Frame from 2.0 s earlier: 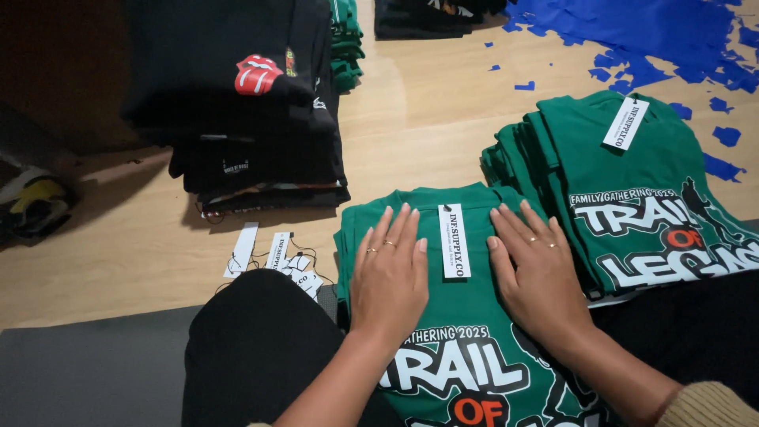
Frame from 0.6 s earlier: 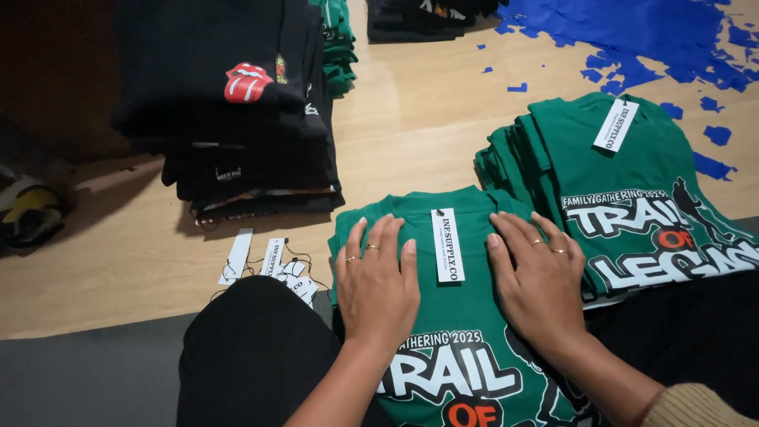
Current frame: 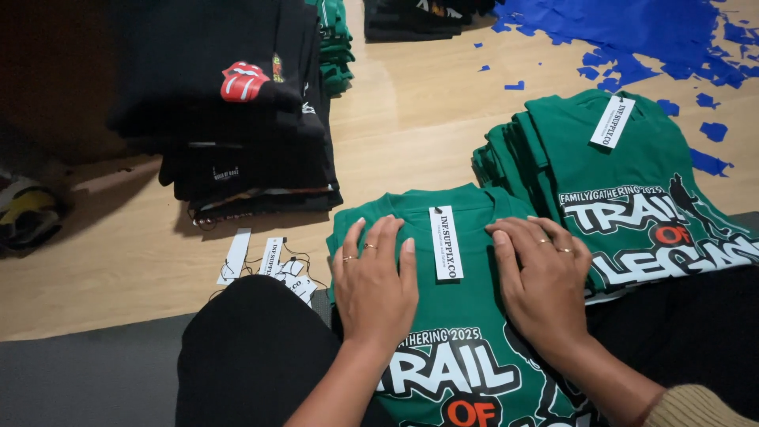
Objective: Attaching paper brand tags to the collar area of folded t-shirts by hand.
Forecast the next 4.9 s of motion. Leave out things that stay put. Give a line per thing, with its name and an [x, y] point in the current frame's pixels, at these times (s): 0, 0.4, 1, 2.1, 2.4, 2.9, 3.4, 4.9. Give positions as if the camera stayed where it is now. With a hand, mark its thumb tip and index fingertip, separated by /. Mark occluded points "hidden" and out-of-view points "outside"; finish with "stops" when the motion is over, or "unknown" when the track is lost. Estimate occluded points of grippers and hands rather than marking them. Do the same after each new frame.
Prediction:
left hand: [409, 245]/[398, 225] [422, 255]/[421, 224] [427, 258]/[432, 231] [409, 213]/[388, 207] [401, 227]/[385, 208] [427, 254]/[426, 209] [425, 258]/[421, 227] [420, 255]/[414, 229]
right hand: [494, 241]/[492, 231] [489, 251]/[477, 235] [470, 262]/[464, 231] [475, 214]/[489, 204] [485, 214]/[492, 194] [482, 261]/[468, 230] [484, 274]/[466, 235] [476, 278]/[465, 236]

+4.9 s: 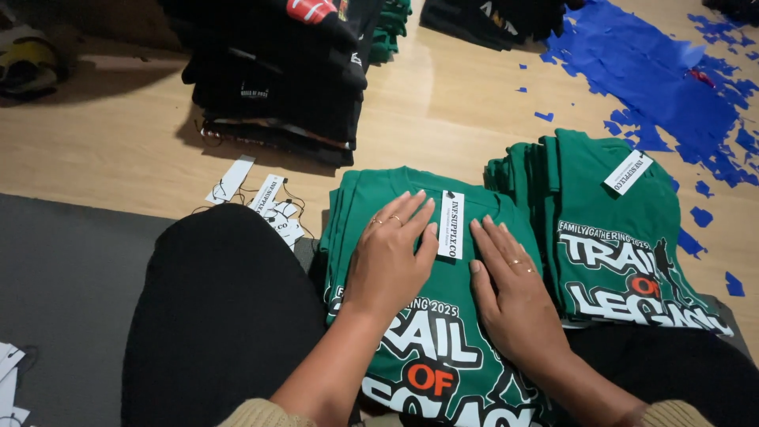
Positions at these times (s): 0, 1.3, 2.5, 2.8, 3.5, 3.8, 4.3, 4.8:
left hand: [429, 231]/[430, 205] [412, 190]/[391, 176] [419, 203]/[389, 180] [421, 213]/[427, 197] [418, 211]/[410, 185] [417, 211]/[409, 178] [421, 211]/[402, 182] [420, 214]/[403, 183]
right hand: [474, 270]/[475, 228] [496, 215]/[503, 199] [482, 230]/[495, 210] [480, 240]/[479, 220] [481, 236]/[485, 212] [479, 236]/[485, 211] [485, 234]/[494, 207] [484, 236]/[492, 210]

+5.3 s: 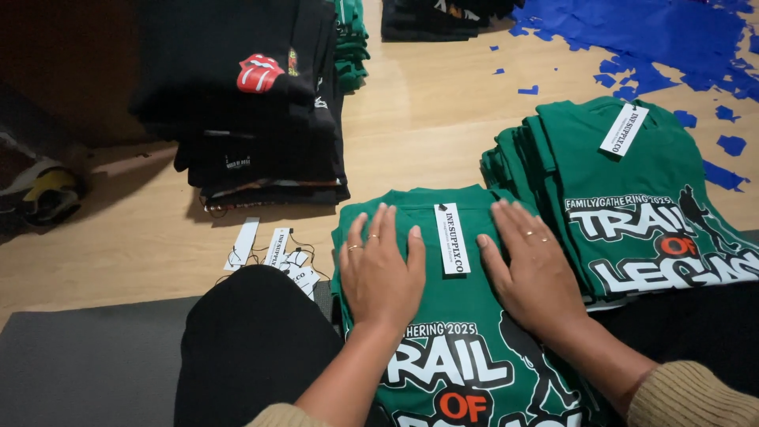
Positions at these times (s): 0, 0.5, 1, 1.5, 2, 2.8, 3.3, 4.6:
folded green printed t-shirt: [457, 321] [457, 321] [457, 321] [461, 321] [466, 319] [473, 318] [472, 314] [464, 320]
left hand: [414, 235]/[394, 211] [418, 241]/[419, 220] [407, 247]/[387, 219] [374, 246]/[345, 230] [375, 228]/[362, 231] [387, 208]/[357, 204] [373, 225]/[347, 191] [370, 224]/[353, 200]
right hand: [481, 241]/[493, 206] [479, 246]/[479, 217] [514, 258]/[516, 226] [535, 256]/[564, 243] [545, 244]/[552, 232] [542, 207]/[547, 214] [521, 214]/[546, 184] [543, 229]/[538, 182]

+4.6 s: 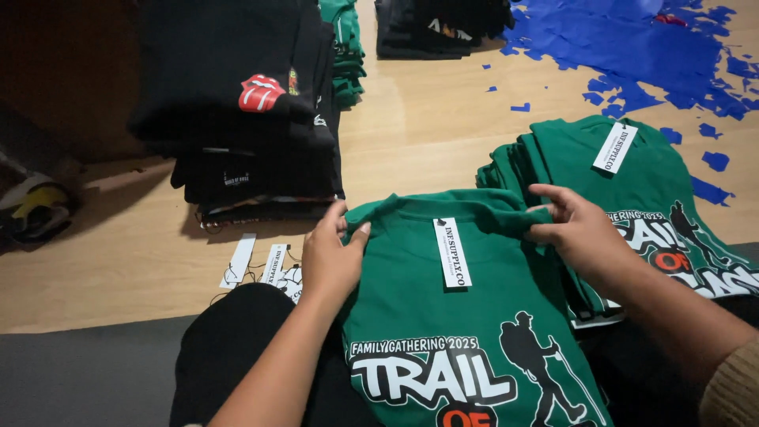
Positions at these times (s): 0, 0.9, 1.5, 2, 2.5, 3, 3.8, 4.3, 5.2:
left hand: [365, 231]/[348, 207] [390, 246]/[344, 213] [395, 270]/[359, 226] [462, 286]/[463, 227] [485, 280]/[458, 216] [447, 238]/[445, 211] [462, 255]/[451, 231] [391, 246]/[390, 218] [368, 237]/[349, 222]
right hand: [535, 236]/[530, 190] [491, 243]/[545, 200] [536, 281]/[530, 250] [481, 253]/[465, 229] [476, 252]/[453, 231] [466, 252]/[454, 235] [467, 257]/[464, 243] [522, 242]/[535, 239] [521, 222]/[541, 195]

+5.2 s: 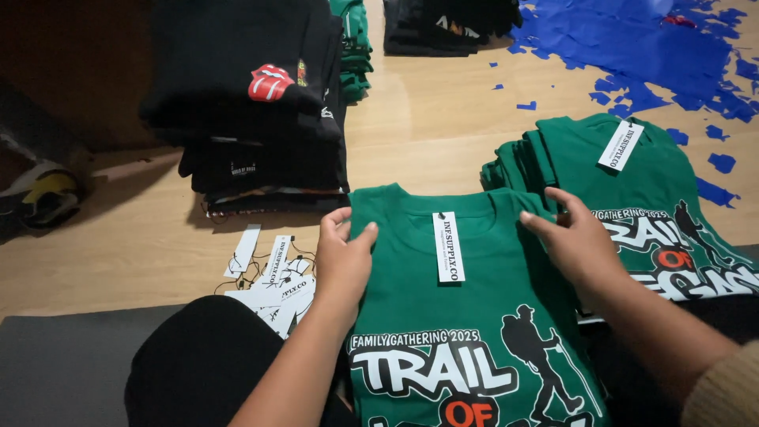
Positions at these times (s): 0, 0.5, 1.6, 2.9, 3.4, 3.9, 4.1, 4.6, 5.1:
folded green printed t-shirt: [460, 323] [463, 323] [464, 295] [585, 213] [630, 199] stops
left hand: [371, 231]/[352, 216] [373, 204]/[368, 201] [387, 237]/[378, 194] [505, 214]/[471, 165] [458, 236]/[428, 211] [447, 231]/[418, 218] [447, 232]/[417, 218] [440, 234]/[412, 220] [432, 230]/[407, 217]
right hand: [526, 219]/[546, 193] [512, 200]/[525, 190] [523, 233]/[553, 204] [551, 207]/[591, 150] [469, 275]/[477, 223] [460, 265]/[461, 221] [457, 268]/[460, 224] [453, 270]/[456, 225] [443, 261]/[450, 222]

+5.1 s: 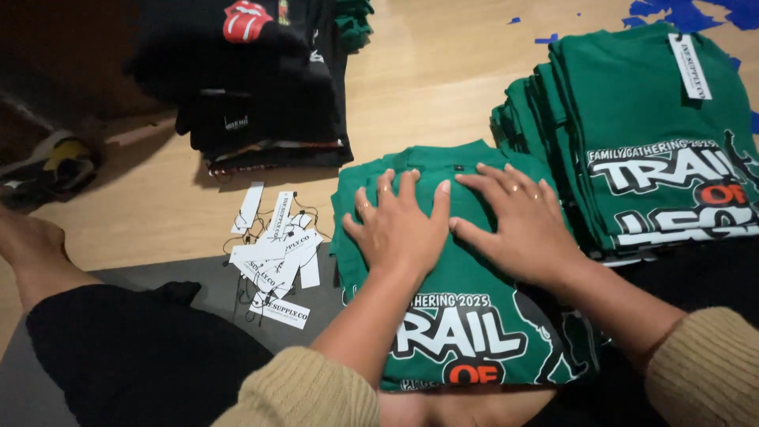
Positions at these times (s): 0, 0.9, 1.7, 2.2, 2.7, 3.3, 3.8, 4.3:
folded green printed t-shirt: [463, 275] [472, 283] [461, 298] [466, 285] [465, 281] [466, 276] [464, 269] [465, 268]
white paper brand tag with string: [280, 311] [280, 311] [280, 311] [280, 311] [280, 311] [280, 311] [280, 311] [299, 291]
left hand: [441, 189]/[415, 178] [403, 182]/[363, 190] [396, 200]/[342, 183] [424, 185]/[421, 167] [421, 182]/[426, 170] [435, 174]/[439, 166] [371, 183]/[375, 169] [296, 283]/[289, 282]
right hand: [454, 222]/[462, 181] [441, 199]/[452, 176] [439, 222]/[447, 179] [439, 181]/[436, 172] [452, 179]/[448, 177] [447, 172]/[449, 165] [455, 175]/[456, 175] [459, 173]/[462, 174]

